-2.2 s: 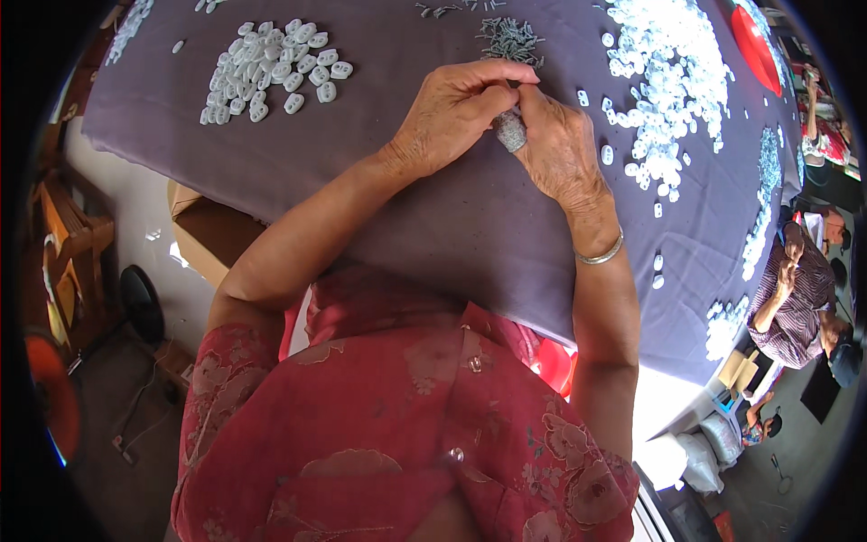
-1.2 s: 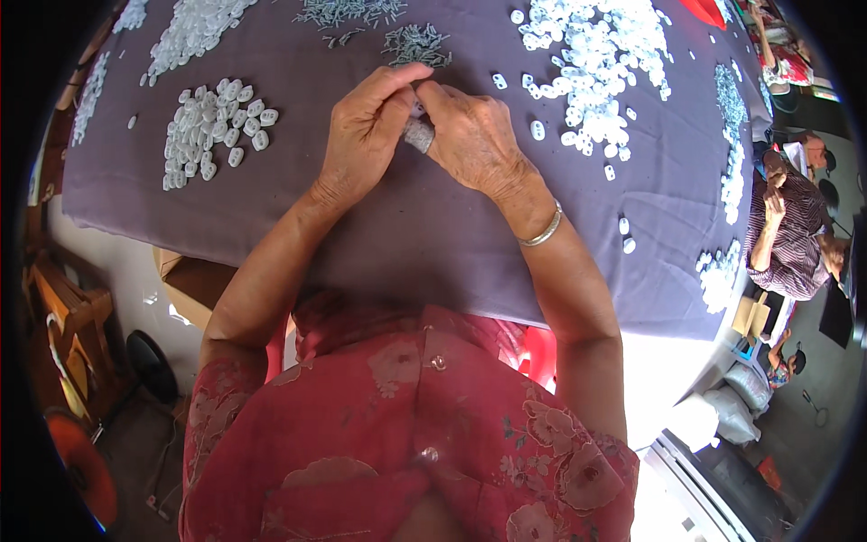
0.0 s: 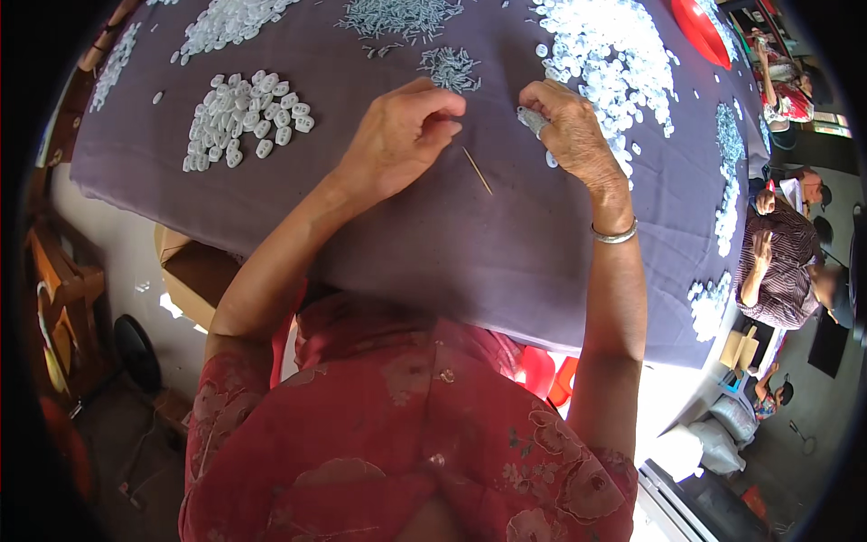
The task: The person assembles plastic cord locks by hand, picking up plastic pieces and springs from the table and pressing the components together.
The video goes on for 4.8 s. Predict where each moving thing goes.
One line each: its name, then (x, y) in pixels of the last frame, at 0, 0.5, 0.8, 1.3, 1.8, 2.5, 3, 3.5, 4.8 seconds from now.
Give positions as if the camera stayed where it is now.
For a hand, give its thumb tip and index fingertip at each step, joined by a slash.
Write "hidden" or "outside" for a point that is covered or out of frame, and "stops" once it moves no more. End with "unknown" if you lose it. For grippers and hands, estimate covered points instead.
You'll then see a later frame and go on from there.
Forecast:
white plastic cord lock plunger: hidden (478, 110) (472, 117) (468, 119) (469, 121) (469, 113) (471, 114) hidden (462, 98)
left hand: (450, 126)/(455, 113) (473, 120)/(476, 95) (466, 118)/(474, 101) (462, 116)/(473, 106) (462, 121)/(471, 102) (458, 110)/(470, 98) (463, 113)/(478, 106) (463, 116)/(473, 110) (456, 100)/(455, 76)
right hand: (535, 114)/(526, 100) (490, 113)/(486, 106) (482, 120)/(476, 113) (480, 124)/(473, 115) (479, 127)/(472, 120) (478, 123)/(477, 112) (470, 123)/(483, 117) (476, 125)/(478, 118) (484, 74)/(477, 69)

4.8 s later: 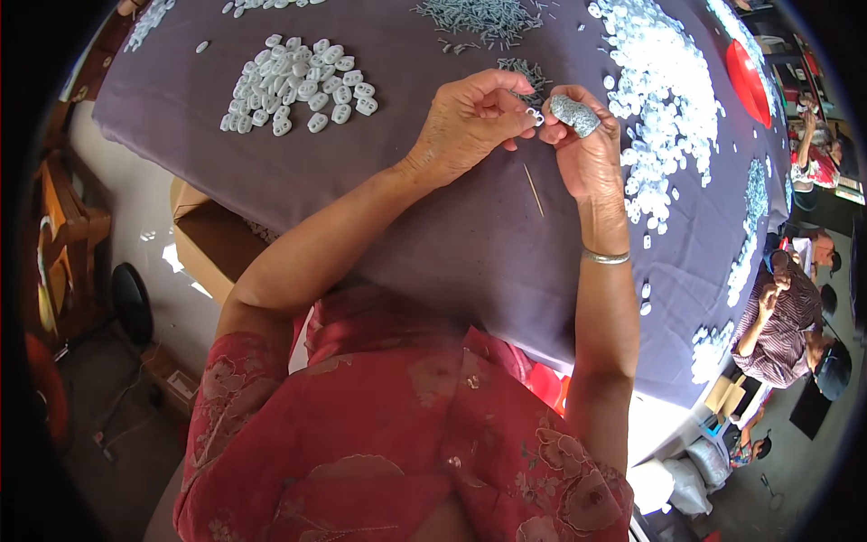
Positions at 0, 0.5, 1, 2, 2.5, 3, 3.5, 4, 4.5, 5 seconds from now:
white plastic cord lock plunger: (535, 117) (536, 123) (533, 122) (517, 116) (523, 123) (534, 132) stops
white plastic cord lock housing: hidden hidden hidden (603, 191) hidden hidden hidden (559, 104) (551, 111) (548, 115)
right hand: (560, 98)/(552, 91) (556, 109)/(549, 96) (549, 111)/(545, 98) (524, 108)/(526, 105) (570, 130)/(571, 117) (608, 197)/(607, 177) (602, 183)/(600, 171) (573, 108)/(567, 97) (565, 111)/(559, 100) (566, 113)/(559, 103)

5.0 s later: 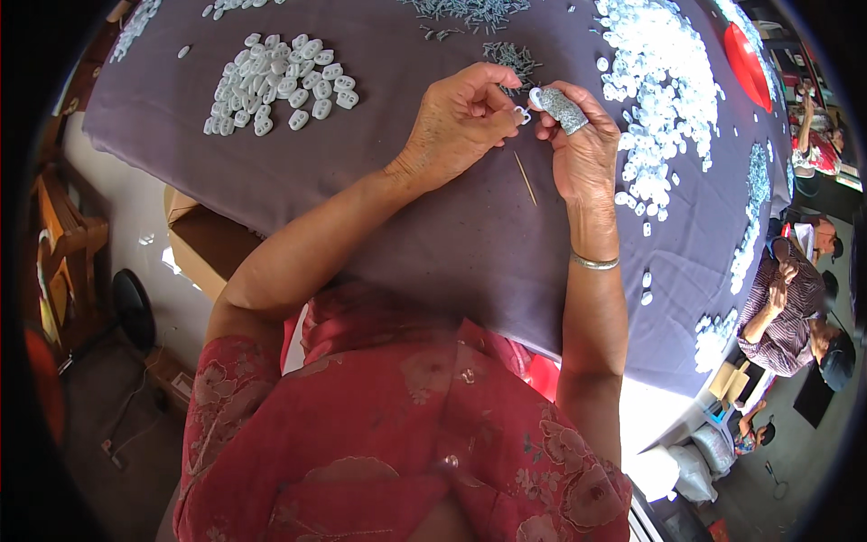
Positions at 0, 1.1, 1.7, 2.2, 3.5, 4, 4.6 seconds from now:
white plastic cord lock housing: (536, 98) (520, 105) (521, 106) (519, 111) (504, 131) stops
left hand: (521, 118)/(522, 86) (519, 113)/(516, 83) (509, 104)/(515, 81) (504, 106)/(516, 87) (504, 117)/(517, 97) stops
right hand: (557, 96)/(549, 85) (532, 108)/(530, 94) (509, 122)/(523, 101) (509, 121)/(521, 103) (487, 138)/(512, 129) (491, 140)/(514, 129) (484, 145)/(512, 135)

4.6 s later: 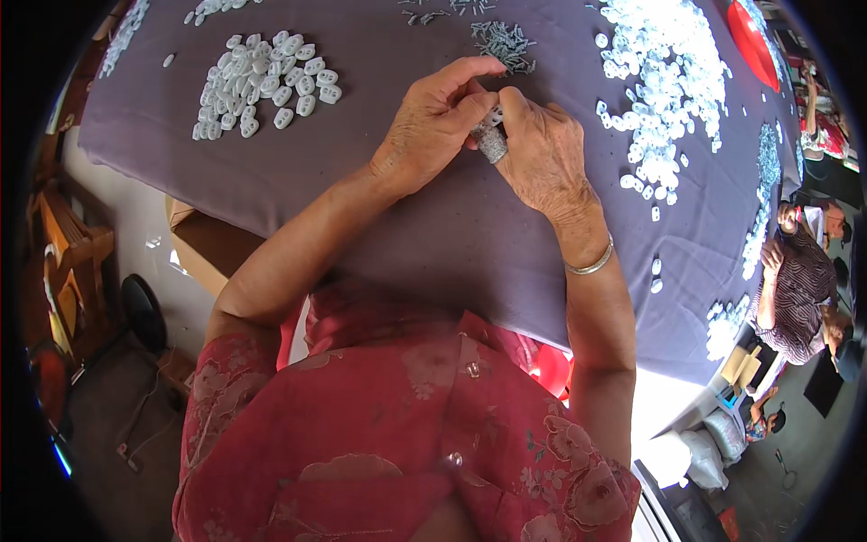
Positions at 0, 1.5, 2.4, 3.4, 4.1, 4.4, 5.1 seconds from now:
white plastic cord lock housing: (494, 114) (494, 118) (330, 103) stops
white plastic cord lock plunger: hidden hidden hidden hidden (516, 105) (515, 108) (535, 132)
left hand: (493, 101)/(510, 75) (490, 100)/(513, 69) (315, 67)/(319, 57) (521, 117)/(522, 75) (506, 110)/(519, 70) (510, 107)/(523, 75) (518, 122)/(539, 100)
right hand: (479, 130)/(507, 118) (472, 126)/(505, 123) (561, 85)/(576, 72) (554, 103)/(551, 93) (526, 113)/(522, 101) (528, 110)/(518, 105) (555, 124)/(522, 105)

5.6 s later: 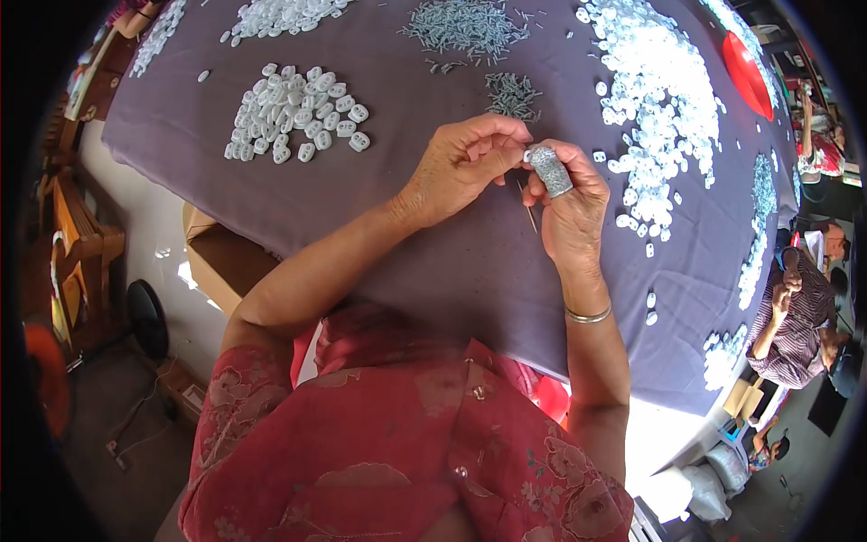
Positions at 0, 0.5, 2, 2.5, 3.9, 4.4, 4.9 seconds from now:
white plastic cord lock plunger: (527, 156) (486, 102) (493, 110) (517, 132) (527, 151) stops
left hand: (520, 160)/(529, 137) (488, 108)/(493, 99) (491, 108)/(501, 93) (511, 129)/(518, 103) (522, 152)/(529, 110) stops
right hand: (542, 158)/(539, 146) (571, 132)/(563, 122) (554, 127)/(548, 122) (542, 134)/(539, 129) (542, 143)/(531, 137) (541, 137)/(535, 134) (547, 142)/(541, 137)

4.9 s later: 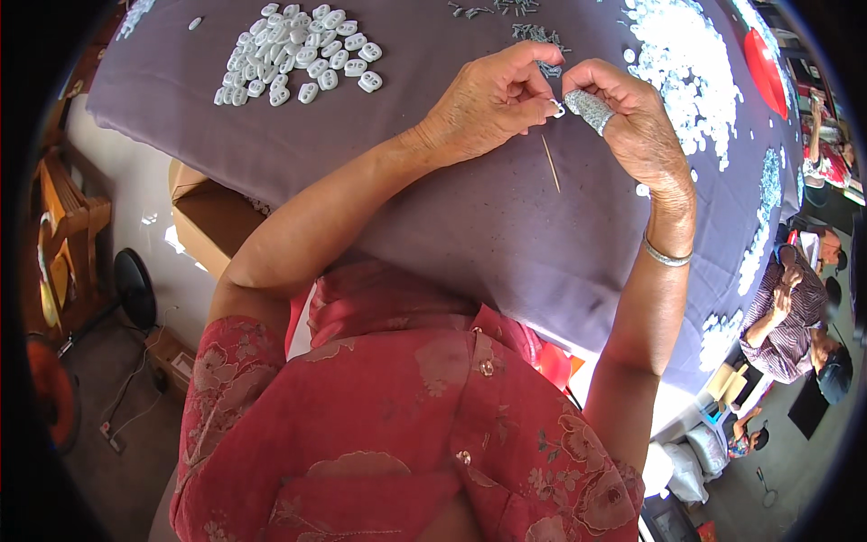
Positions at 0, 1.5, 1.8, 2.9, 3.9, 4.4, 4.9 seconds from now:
white plastic cord lock housing: hidden hidden hidden hidden hidden (600, 138) (574, 92)
right hand: (576, 100)/(571, 94) (574, 105)/(564, 98) (561, 101)/(559, 98) (674, 180)/(668, 166) (631, 195)/(637, 183) (607, 143)/(607, 133) (590, 94)/(581, 82)

